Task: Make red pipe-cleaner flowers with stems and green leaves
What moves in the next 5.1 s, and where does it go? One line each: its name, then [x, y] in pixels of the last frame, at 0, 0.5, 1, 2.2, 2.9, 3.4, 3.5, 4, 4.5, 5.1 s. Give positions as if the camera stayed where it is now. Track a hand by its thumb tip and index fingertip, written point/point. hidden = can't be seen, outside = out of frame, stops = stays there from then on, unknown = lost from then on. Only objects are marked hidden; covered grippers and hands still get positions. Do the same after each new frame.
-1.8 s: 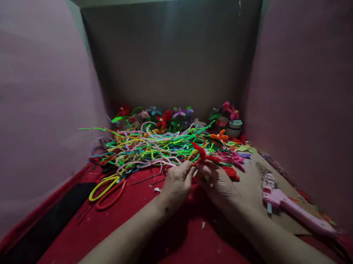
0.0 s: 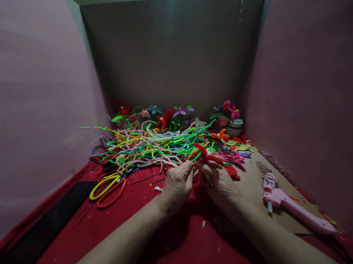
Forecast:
left hand: [194, 169]/[197, 176] [198, 163]/[191, 174] [196, 167]/[196, 176] [195, 169]/[197, 172] [198, 167]/[195, 178] [197, 163]/[193, 174] [197, 163]/[196, 173] [197, 164]/[199, 173] [194, 171]/[194, 174] [195, 167]/[197, 175]
right hand: [200, 165]/[202, 165] [197, 165]/[198, 162] [201, 167]/[199, 166] [202, 165]/[198, 164] [200, 164]/[198, 161] [197, 166]/[198, 168] [197, 165]/[196, 166] [199, 164]/[197, 165] [199, 164]/[195, 161] [198, 164]/[194, 164]

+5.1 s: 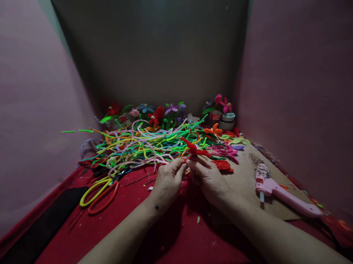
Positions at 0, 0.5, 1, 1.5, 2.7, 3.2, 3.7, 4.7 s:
left hand: [187, 165]/[190, 173] [191, 161]/[193, 164] [187, 163]/[189, 171] [188, 167]/[188, 175] [190, 164]/[190, 173] [189, 161]/[185, 173] [190, 163]/[193, 171] [191, 162]/[189, 170]

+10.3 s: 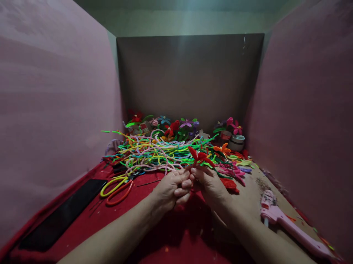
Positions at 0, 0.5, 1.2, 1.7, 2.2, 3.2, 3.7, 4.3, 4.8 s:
red pipe-cleaner flower: [197, 159] [201, 160] [200, 165] [207, 166] [212, 168] [210, 164] [212, 163] [213, 159] [207, 160]
left hand: [191, 172]/[193, 178] [195, 173]/[192, 183] [193, 179]/[193, 184] [190, 172]/[193, 172] [185, 171]/[193, 183] [204, 171]/[206, 173] [196, 164]/[200, 174] [201, 176]/[202, 171] [196, 175]/[201, 177]
right hand: [193, 170]/[188, 170] [194, 172]/[191, 172] [195, 178]/[192, 181] [201, 172]/[198, 173] [208, 175]/[204, 179] [208, 174]/[203, 175] [206, 173]/[205, 176] [205, 169]/[206, 176] [199, 172]/[196, 167]

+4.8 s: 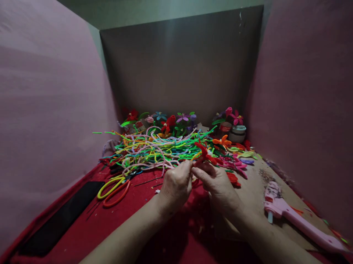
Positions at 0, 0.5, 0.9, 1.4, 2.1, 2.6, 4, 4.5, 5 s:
red pipe-cleaner flower: [203, 155] [202, 155] [202, 154] [203, 157] [204, 156] [203, 156] [201, 156] [201, 156] [209, 161]
left hand: [192, 172]/[197, 174] [196, 165]/[193, 173] [195, 168]/[199, 173] [195, 173]/[197, 180] [198, 171]/[200, 178] [192, 172]/[194, 180] [197, 171]/[199, 177] [196, 173]/[199, 172] [187, 164]/[190, 173]
right hand: [194, 169]/[191, 164] [199, 166]/[193, 167] [198, 168]/[194, 167] [198, 168]/[196, 169] [199, 168]/[195, 168] [195, 172]/[191, 167] [196, 169]/[190, 168] [195, 170]/[194, 175] [200, 170]/[199, 172]

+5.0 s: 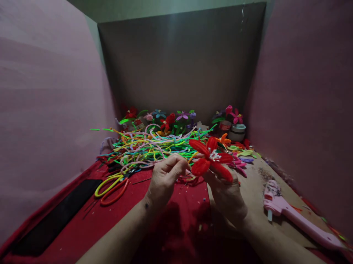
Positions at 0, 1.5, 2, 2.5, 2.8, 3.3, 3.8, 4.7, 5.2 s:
red pipe-cleaner flower: [210, 158] [202, 162] [210, 151] [206, 155] [204, 152] stops
left hand: [187, 161]/[190, 171] [199, 183]/[195, 183] [203, 178]/[199, 164] [195, 171]/[199, 176] [196, 168]/[193, 176] [195, 167]/[199, 173] [192, 170]/[194, 179] [195, 168]/[196, 176] [191, 171]/[193, 178]
right hand: [200, 167]/[199, 170] [198, 173]/[195, 179] [204, 163]/[199, 166] [196, 167]/[193, 168] [198, 167]/[192, 166] [199, 166]/[193, 164] [197, 167]/[191, 167] [196, 167]/[195, 173] [196, 168]/[191, 168]

